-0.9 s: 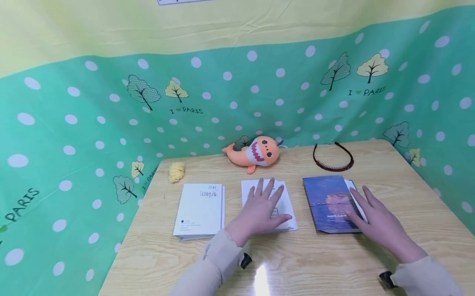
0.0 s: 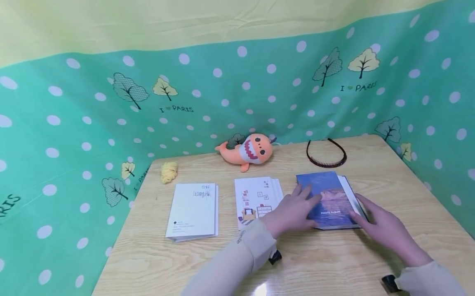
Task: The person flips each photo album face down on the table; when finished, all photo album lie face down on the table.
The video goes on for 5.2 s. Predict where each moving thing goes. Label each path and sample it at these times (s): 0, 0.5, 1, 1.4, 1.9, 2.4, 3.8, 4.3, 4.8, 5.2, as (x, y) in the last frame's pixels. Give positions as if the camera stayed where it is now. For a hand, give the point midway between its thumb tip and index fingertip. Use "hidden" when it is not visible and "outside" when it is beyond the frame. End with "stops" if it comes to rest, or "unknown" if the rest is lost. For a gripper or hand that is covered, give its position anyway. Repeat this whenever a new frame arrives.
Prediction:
blue photo album with seascape cover: (327, 201) (327, 201) (327, 201) (327, 201) (327, 201) (330, 201) (330, 201) (333, 202) (338, 200) (341, 196)
left hand: (320, 213) (328, 215) (329, 217) (332, 218) (330, 217) (331, 217) (331, 217) (333, 217) (337, 216) (346, 214)
right hand: (353, 204) (355, 204) (357, 207) (357, 207) (358, 208) (360, 206) (365, 204) unknown

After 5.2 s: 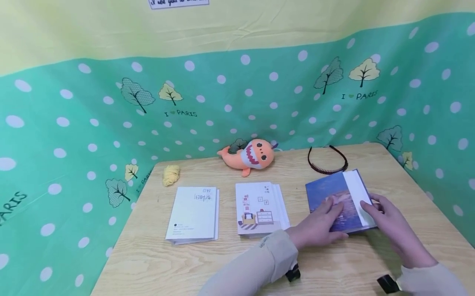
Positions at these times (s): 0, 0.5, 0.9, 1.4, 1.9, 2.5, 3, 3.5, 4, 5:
blue photo album with seascape cover: (341, 201) (338, 199) (336, 196) (333, 193) (330, 192) (328, 191) (325, 190) (324, 190) (330, 195) (331, 198)
left hand: (346, 219) (353, 214) (354, 209) (354, 206) (353, 205) (351, 206) (343, 204) (337, 200) (328, 197) (320, 206)
right hand: (367, 199) (363, 194) (359, 191) (357, 190) (356, 192) (353, 194) (344, 200) (340, 203) (341, 201) (348, 211)

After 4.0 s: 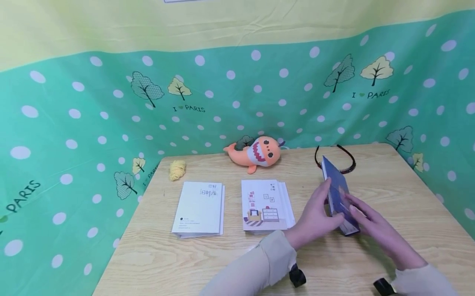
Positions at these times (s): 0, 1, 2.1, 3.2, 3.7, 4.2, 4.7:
blue photo album with seascape cover: (338, 194) (339, 198) (338, 204) stops
left hand: (337, 196) (327, 205) (327, 215) (301, 206) (284, 205) (269, 206) (265, 211)
right hand: (349, 201) (356, 211) (356, 216) (343, 202) (334, 198) (320, 198) (305, 203)

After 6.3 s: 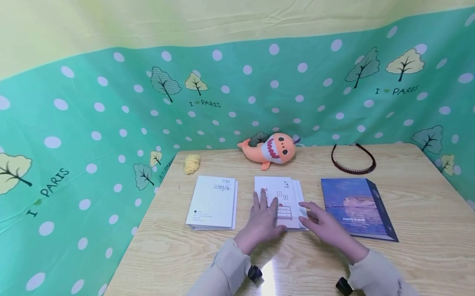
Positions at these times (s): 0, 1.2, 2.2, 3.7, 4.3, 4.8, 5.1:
white photo album with cartoon room illustration: (278, 202) (279, 203) (279, 203) (285, 200) (286, 198) stops
right hand: (298, 211) (304, 205) (306, 200) (314, 195) (305, 198) (299, 198) (295, 202)

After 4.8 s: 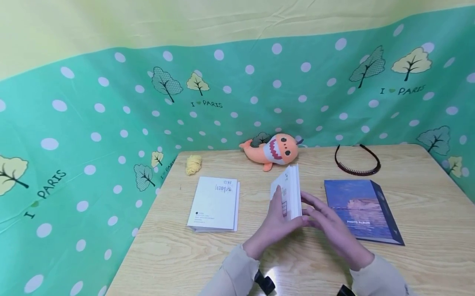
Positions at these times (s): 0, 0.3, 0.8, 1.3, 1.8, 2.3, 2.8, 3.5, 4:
left hand: (290, 201) (287, 200) (284, 200) (282, 201) (272, 203) (277, 205) (276, 207) (270, 209) (267, 207)
right hand: (303, 200) (299, 204) (297, 211) (300, 212) (301, 213) (303, 212) (300, 215) stops

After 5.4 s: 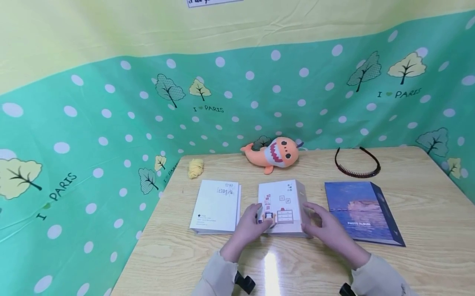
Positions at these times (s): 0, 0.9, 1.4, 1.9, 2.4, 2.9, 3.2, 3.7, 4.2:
left hand: (266, 214) (243, 211) (224, 208) (208, 205) (203, 207) unknown
right hand: (301, 214) (299, 202) (290, 201) (280, 203) (266, 204) (258, 208) (252, 210) (241, 218) (235, 223)

